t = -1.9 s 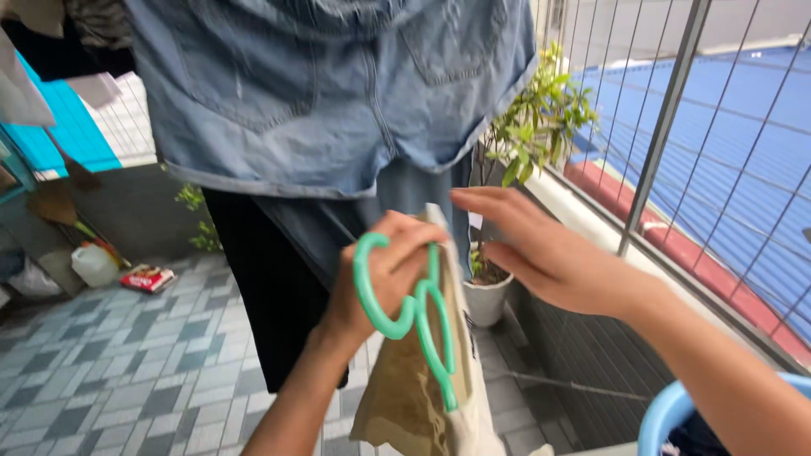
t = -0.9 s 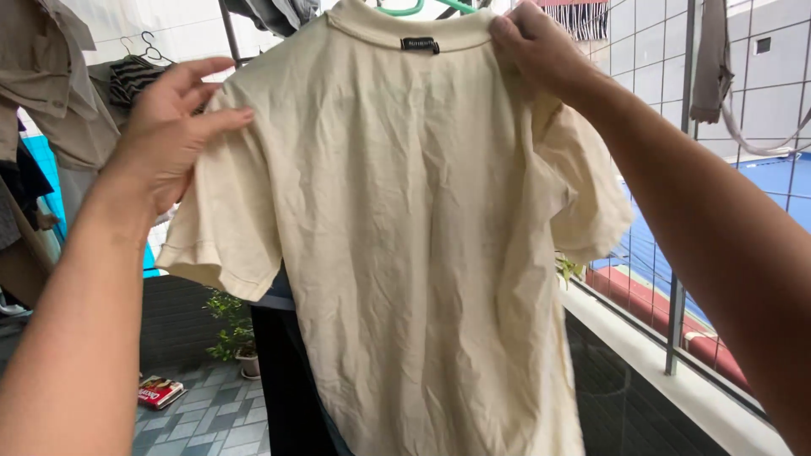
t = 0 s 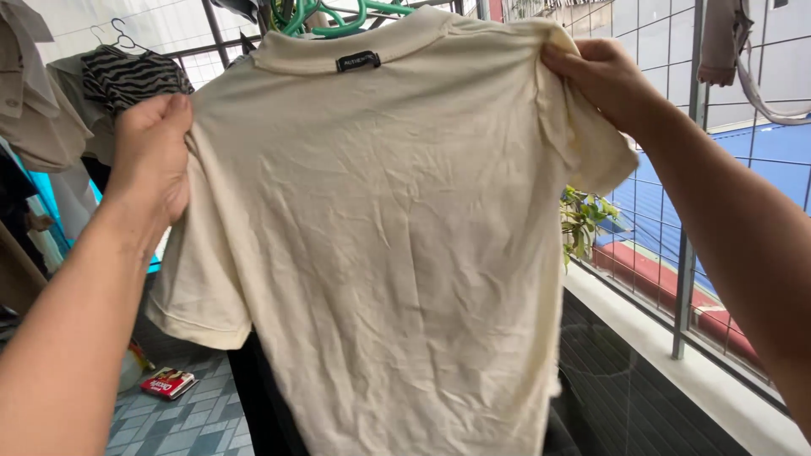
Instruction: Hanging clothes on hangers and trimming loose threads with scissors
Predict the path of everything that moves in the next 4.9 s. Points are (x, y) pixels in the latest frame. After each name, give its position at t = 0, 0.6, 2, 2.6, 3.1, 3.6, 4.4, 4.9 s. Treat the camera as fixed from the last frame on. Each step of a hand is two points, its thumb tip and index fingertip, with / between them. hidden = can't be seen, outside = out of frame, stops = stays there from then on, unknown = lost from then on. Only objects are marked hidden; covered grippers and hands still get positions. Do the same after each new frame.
cream T-shirt: (399, 241) (390, 249) (371, 247) (393, 236) (384, 238) (396, 226) (394, 258) (381, 259)
left hand: (190, 94)/(193, 117) (199, 120)/(206, 110) (165, 195)/(144, 198) (566, 192)/(574, 179) (560, 221)/(555, 208) (546, 229)/(568, 216) (515, 342)/(498, 320) (130, 326)/(144, 306)
right hand: (541, 53)/(545, 77) (486, 23)/(495, 33) (634, 137)/(629, 132) (727, 83)/(712, 97) unknown

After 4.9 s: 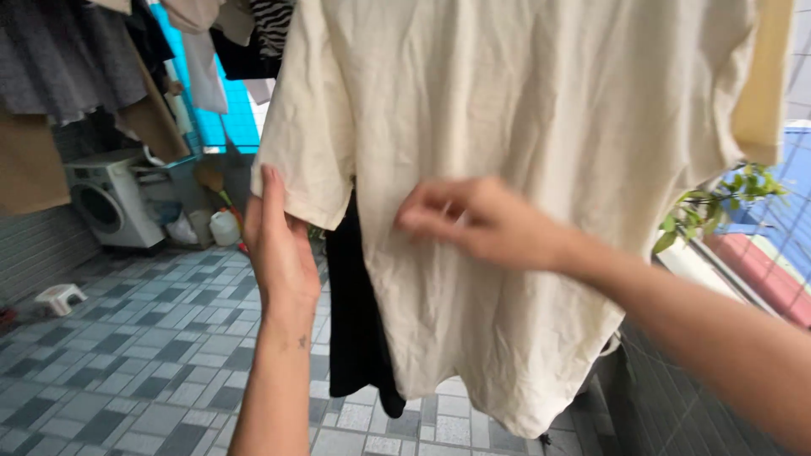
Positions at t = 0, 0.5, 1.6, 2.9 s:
cream T-shirt: (507, 165) (481, 175) (461, 178) (487, 194)
left hand: (270, 169)/(277, 157) (189, 148)/(231, 146) (1, 112)/(28, 127) (323, 309)/(345, 309)
right hand: (409, 217)/(403, 221) (337, 174)/(313, 168) (303, 254)/(289, 256) (369, 307)/(371, 296)

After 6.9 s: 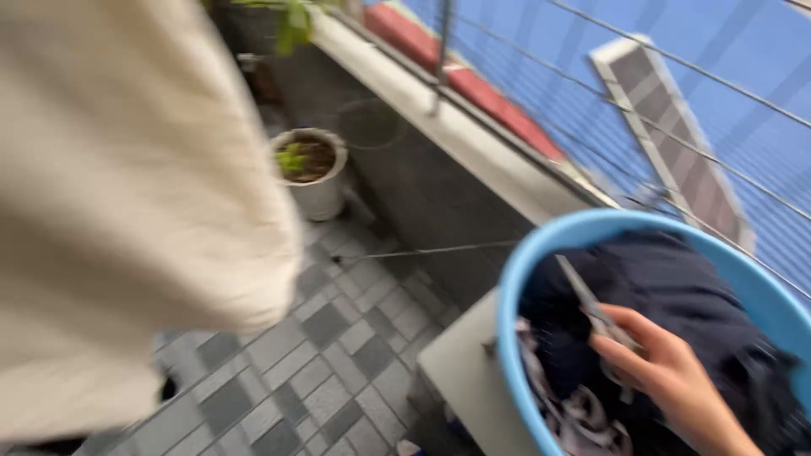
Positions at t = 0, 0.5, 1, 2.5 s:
grey-handled scissors: (598, 317) (421, 216) outside outside
right hand: (594, 345)/(583, 313) (417, 210)/(391, 218) outside (71, 428)/outside

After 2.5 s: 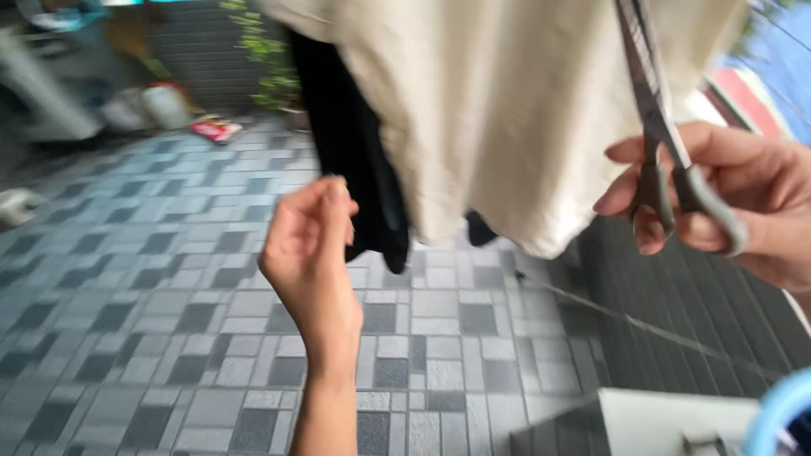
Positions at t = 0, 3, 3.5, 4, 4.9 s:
cream T-shirt: (507, 76) outside outside outside outside
left hand: (337, 189)/(338, 191) outside outside outside (270, 32)/outside

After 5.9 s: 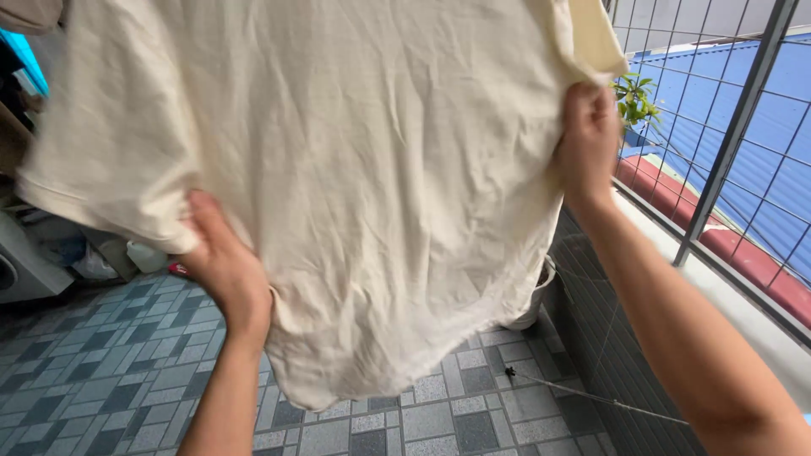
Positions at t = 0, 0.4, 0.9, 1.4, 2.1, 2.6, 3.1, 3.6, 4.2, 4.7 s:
cream T-shirt: (374, 152) (390, 150) (383, 145) (389, 162) (397, 201) (405, 216) (393, 190) (396, 155) (397, 152) (378, 128)
left hand: (193, 200)/(176, 193) (250, 221)/(229, 222) (234, 247)/(239, 243) (309, 296)/(293, 299) (307, 329)/(291, 333) (326, 375)/(322, 372) (309, 380)/(306, 387) (304, 293)/(242, 260) outside (363, 3)/outside
right hand: (581, 86)/(571, 89) (555, 121)/(557, 128) (565, 175)/(556, 191) (566, 235)/(570, 246) (575, 252)/(568, 263) (534, 325)/(549, 331) (547, 319)/(564, 327) (538, 286)/(575, 295) outside outside

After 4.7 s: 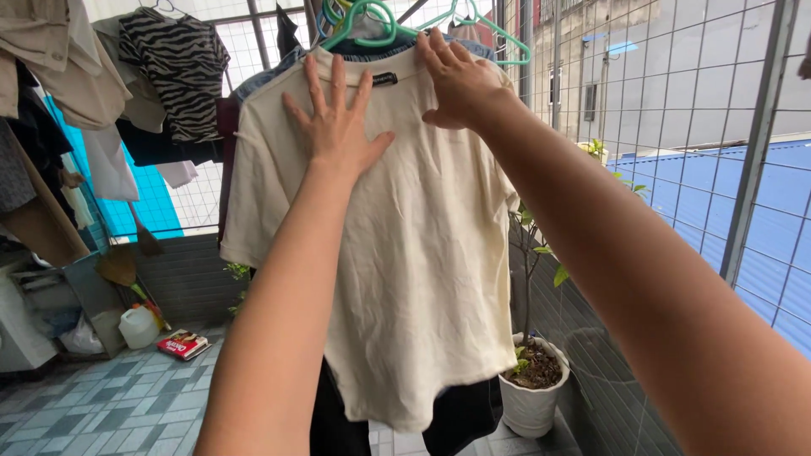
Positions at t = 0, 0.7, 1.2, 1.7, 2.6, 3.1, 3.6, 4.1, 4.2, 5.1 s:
cream T-shirt: (399, 228) (564, 421) (564, 421) (564, 421) (564, 421) (564, 421) (564, 421) (564, 421) (564, 421) hidden
left hand: (396, 132)/(369, 69) (490, 205)/(462, 160) outside/(754, 410) outside outside outside outside outside outside outside
right hand: (425, 124)/(418, 35) (486, 225)/(480, 158) outside/(773, 407) outside outside outside outside outside outside outside

